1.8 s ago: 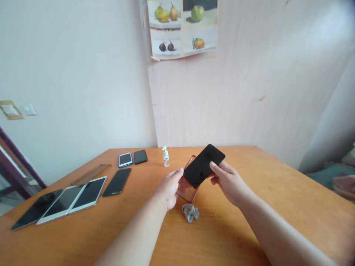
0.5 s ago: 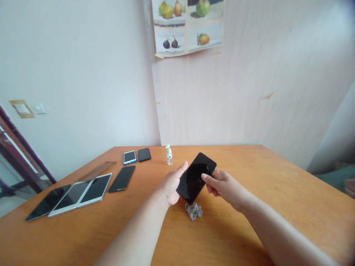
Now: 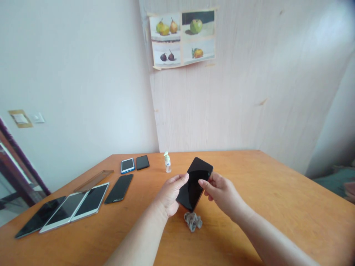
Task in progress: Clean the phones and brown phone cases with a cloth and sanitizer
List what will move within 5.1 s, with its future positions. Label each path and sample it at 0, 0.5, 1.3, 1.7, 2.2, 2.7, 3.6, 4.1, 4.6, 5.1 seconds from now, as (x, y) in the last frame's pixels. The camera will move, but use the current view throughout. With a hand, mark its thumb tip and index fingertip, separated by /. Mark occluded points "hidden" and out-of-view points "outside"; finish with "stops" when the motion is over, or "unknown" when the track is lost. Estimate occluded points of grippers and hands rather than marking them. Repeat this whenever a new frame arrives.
green-backed smartphone: (195, 184) (193, 182) (197, 185) (195, 186) (185, 197) (185, 199) (186, 199) (182, 195) (189, 186) (195, 175)
translucent brown phone case: (194, 185) (193, 183) (197, 185) (195, 186) (185, 197) (185, 199) (186, 199) (182, 195) (189, 186) (195, 175)
left hand: (189, 175)/(190, 177) (188, 174)/(188, 175) (192, 176)/(193, 176) (191, 174)/(195, 176) (187, 172)/(191, 170) (186, 172)/(190, 174) (190, 176)/(192, 174) (179, 168)/(180, 166) (185, 171)/(186, 168) (210, 198)/(197, 173)
right hand: (199, 181)/(203, 184) (204, 175)/(210, 174) (214, 168)/(208, 172) (211, 171)/(207, 173) (200, 182)/(197, 181) (198, 183)/(195, 182) (199, 181)/(197, 185) (190, 192)/(186, 191) (194, 186)/(193, 192) (200, 180)/(196, 183)

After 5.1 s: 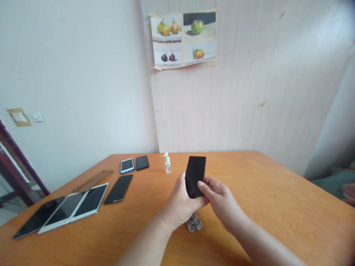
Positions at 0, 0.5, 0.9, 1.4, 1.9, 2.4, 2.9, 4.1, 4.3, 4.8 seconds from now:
green-backed smartphone: (195, 177) (195, 174) (192, 173) (184, 173) (185, 172) (192, 169) (196, 177) (198, 204) (192, 212) (194, 201)
translucent brown phone case: (195, 177) (195, 174) (194, 173) (184, 173) (185, 172) (194, 169) hidden hidden hidden hidden
left hand: (210, 200)/(197, 174) (201, 194)/(182, 165) (198, 191)/(192, 171) (180, 174)/(193, 173) (181, 175)/(193, 173) (198, 185)/(195, 173) (223, 204)/(202, 171) (199, 182)/(183, 159) (187, 175)/(169, 155) (187, 175)/(170, 156)
right hand: (200, 181)/(196, 184) (208, 176)/(195, 181) (209, 175)/(196, 182) (208, 176)/(205, 188) (206, 177)/(204, 193) (207, 179)/(196, 173) (211, 177)/(191, 172) (203, 182)/(180, 186) (195, 191)/(176, 202) (202, 185)/(179, 194)

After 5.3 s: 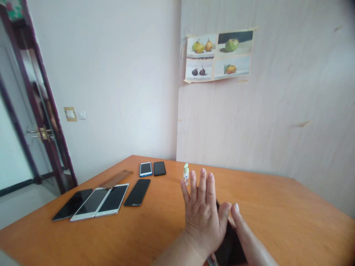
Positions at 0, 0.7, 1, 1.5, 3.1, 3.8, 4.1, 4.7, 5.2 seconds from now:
green-backed smartphone: (226, 235) (226, 222) (227, 214) (218, 213) outside (211, 250) (207, 221) (217, 234) (215, 231)
translucent brown phone case: hidden hidden hidden (218, 213) outside (211, 250) (207, 221) (217, 234) (215, 231)
left hand: (224, 204)/(212, 177) (211, 191)/(197, 169) (221, 201)/(203, 175) (223, 201)/(210, 184) (203, 193)/(233, 195) (194, 180)/(222, 185) (189, 177)/(213, 186) (195, 182)/(226, 181) (199, 181)/(227, 193)
right hand: (231, 204)/(203, 209) (240, 205)/(212, 215) (234, 211)/(216, 204) (216, 235)/(209, 203) (190, 209)/(200, 174) (196, 205)/(204, 178) (197, 245)/(208, 205) (199, 170)/(213, 149) (208, 170)/(218, 150)

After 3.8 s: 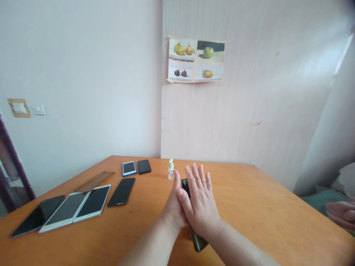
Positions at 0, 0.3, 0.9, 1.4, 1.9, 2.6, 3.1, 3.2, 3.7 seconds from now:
green-backed smartphone: (194, 225) (190, 204) (198, 211) (197, 210) (184, 202) (176, 193) (184, 189) (186, 187) (188, 188)
translucent brown phone case: (194, 225) (190, 204) (198, 211) (197, 210) (184, 202) (176, 193) (184, 189) (186, 187) (188, 188)
left hand: (178, 172)/(201, 173) (174, 170)/(195, 175) (180, 173)/(205, 169) (183, 172)/(205, 179) (174, 168)/(191, 170) (160, 163)/(176, 166) (164, 167)/(174, 170) (169, 168)/(175, 169) (174, 175)/(174, 168)
right hand: (181, 192)/(187, 169) (183, 224)/(191, 190) (183, 162)/(194, 143) (190, 161)/(198, 144) (184, 203)/(187, 178) (188, 223)/(190, 214) (195, 210)/(190, 203) (199, 204)/(194, 200) (205, 201)/(198, 200)

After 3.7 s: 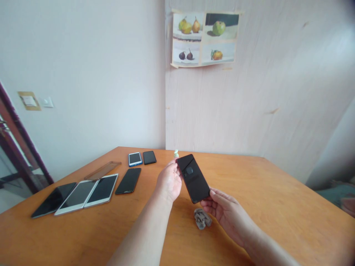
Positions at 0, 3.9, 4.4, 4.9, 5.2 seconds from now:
green-backed smartphone: (193, 178) (266, 162) (261, 167) stops
translucent brown phone case: (193, 178) (266, 162) (261, 167) stops
left hand: (179, 165)/(179, 158) (210, 200)/(212, 194) (213, 201)/(214, 197) (203, 184)/(203, 180) (192, 174)/(193, 172)
right hand: (211, 192)/(204, 191) (279, 168)/(278, 169) unknown

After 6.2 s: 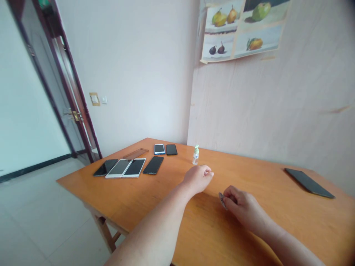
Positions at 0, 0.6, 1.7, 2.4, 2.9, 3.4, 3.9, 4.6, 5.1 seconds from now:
crumpled grey cloth: (223, 200) (217, 209) stops
translucent brown phone case: (136, 154) (136, 154) (137, 153) (177, 166) (178, 180) stops
dark smartphone with white sticker: (154, 165) (154, 165) (154, 165) (154, 165) (154, 165) (157, 162) (162, 163) (169, 163) (179, 168)
left hand: (213, 174)/(211, 174) (196, 170)/(194, 172) (144, 159)/(141, 159) (175, 177)/(179, 176) (172, 168)/(168, 164) (162, 167)/(160, 163) (162, 156)/(163, 158) (167, 155)/(174, 157) (184, 165)/(186, 160)
right hand: (222, 198)/(226, 205) (227, 190)/(230, 197) unknown

